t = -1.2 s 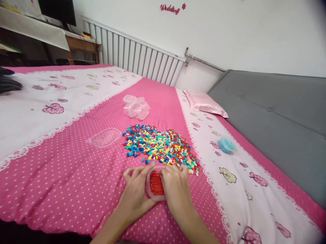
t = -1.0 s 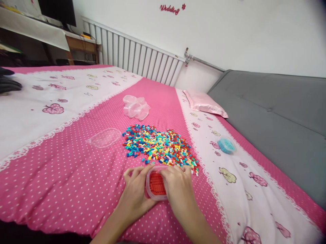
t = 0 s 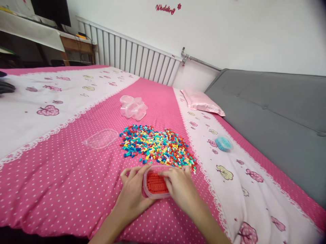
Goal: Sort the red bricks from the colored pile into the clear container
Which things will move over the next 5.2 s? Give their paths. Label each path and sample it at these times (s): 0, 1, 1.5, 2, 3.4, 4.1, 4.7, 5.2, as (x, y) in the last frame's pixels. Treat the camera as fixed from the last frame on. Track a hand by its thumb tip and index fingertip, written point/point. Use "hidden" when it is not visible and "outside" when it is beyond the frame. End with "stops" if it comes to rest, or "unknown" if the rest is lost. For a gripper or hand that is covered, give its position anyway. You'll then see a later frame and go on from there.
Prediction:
left hand: (158, 192)/(152, 167) (156, 188)/(151, 165) (150, 182)/(149, 165) (149, 180)/(149, 164) (157, 191)/(152, 168) (157, 191)/(153, 169) (156, 191)/(153, 168) (165, 201)/(159, 173)
right hand: (168, 176)/(156, 180) (166, 176)/(154, 179) (189, 142)/(183, 141) (177, 142)/(180, 141) (165, 169)/(166, 172) (165, 172)/(165, 173) stops

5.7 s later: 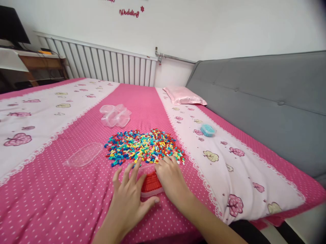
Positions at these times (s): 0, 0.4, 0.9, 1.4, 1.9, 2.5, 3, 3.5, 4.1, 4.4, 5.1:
left hand: (158, 196)/(148, 177) (157, 193)/(149, 177) (159, 194)/(150, 174) (159, 194)/(151, 171) (158, 195)/(151, 171) (157, 194)/(149, 176) stops

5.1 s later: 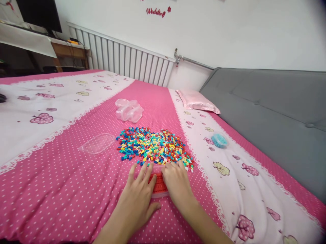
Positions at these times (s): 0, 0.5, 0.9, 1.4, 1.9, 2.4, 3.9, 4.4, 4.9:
left hand: (164, 204)/(157, 175) (163, 203)/(156, 175) (167, 206)/(160, 173) (167, 204)/(162, 173) (168, 206)/(162, 173) (167, 203)/(161, 173) (152, 196)/(148, 161) (150, 188)/(144, 160) (149, 193)/(147, 167)
right hand: (164, 171)/(163, 176) (163, 172)/(162, 175) (163, 171)/(163, 175) (167, 171)/(166, 176) (166, 167)/(164, 173) (163, 169)/(163, 174) (166, 173)/(162, 174) (193, 156)/(185, 154) (188, 172)/(181, 168)

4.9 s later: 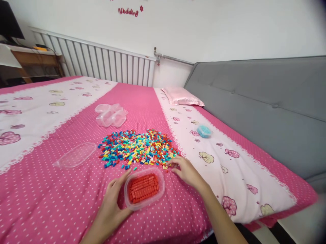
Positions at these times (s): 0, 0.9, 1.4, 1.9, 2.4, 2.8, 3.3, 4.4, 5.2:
small red brick: hidden (181, 153) (181, 154) (165, 164) hidden hidden hidden hidden hidden
left hand: (135, 198)/(130, 172) (132, 195)/(132, 174) (131, 195)/(132, 174) (131, 200)/(133, 177) (131, 202)/(133, 179) (133, 203)/(133, 180) (137, 201)/(134, 180) (136, 201)/(136, 180) (138, 202)/(137, 180)
right hand: (174, 169)/(167, 166) (183, 158)/(178, 153) (181, 158)/(178, 151) (167, 165)/(163, 165) (152, 173)/(145, 172) (158, 176)/(150, 174) (149, 177)/(149, 179) (150, 173)/(152, 175) (148, 175)/(150, 177)

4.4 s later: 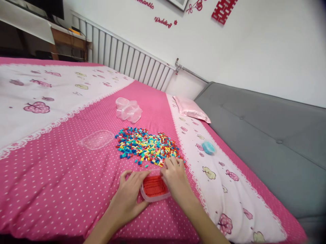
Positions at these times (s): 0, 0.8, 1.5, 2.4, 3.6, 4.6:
clear plastic container with red bricks: (156, 186) (156, 185) (156, 185) (157, 186) (155, 183) (153, 176)
left hand: (147, 194)/(152, 174) (148, 196)/(152, 175) (146, 195)/(152, 173) (146, 195)/(151, 174) (143, 194)/(149, 172) (142, 185)/(138, 168)
right hand: (162, 172)/(162, 174) (159, 173)/(161, 175) (158, 172)/(161, 176) (160, 172)/(162, 176) (182, 183)/(178, 183) (178, 191)/(172, 187)

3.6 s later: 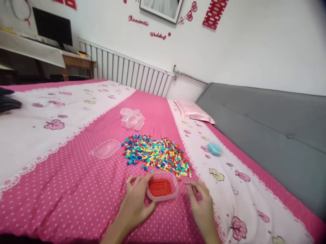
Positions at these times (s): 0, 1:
clear plastic container with red bricks: (162, 186) (160, 179)
left hand: (151, 197)/(155, 175) (150, 188)/(145, 173)
right hand: (187, 185)/(184, 185) (185, 193)/(179, 190)

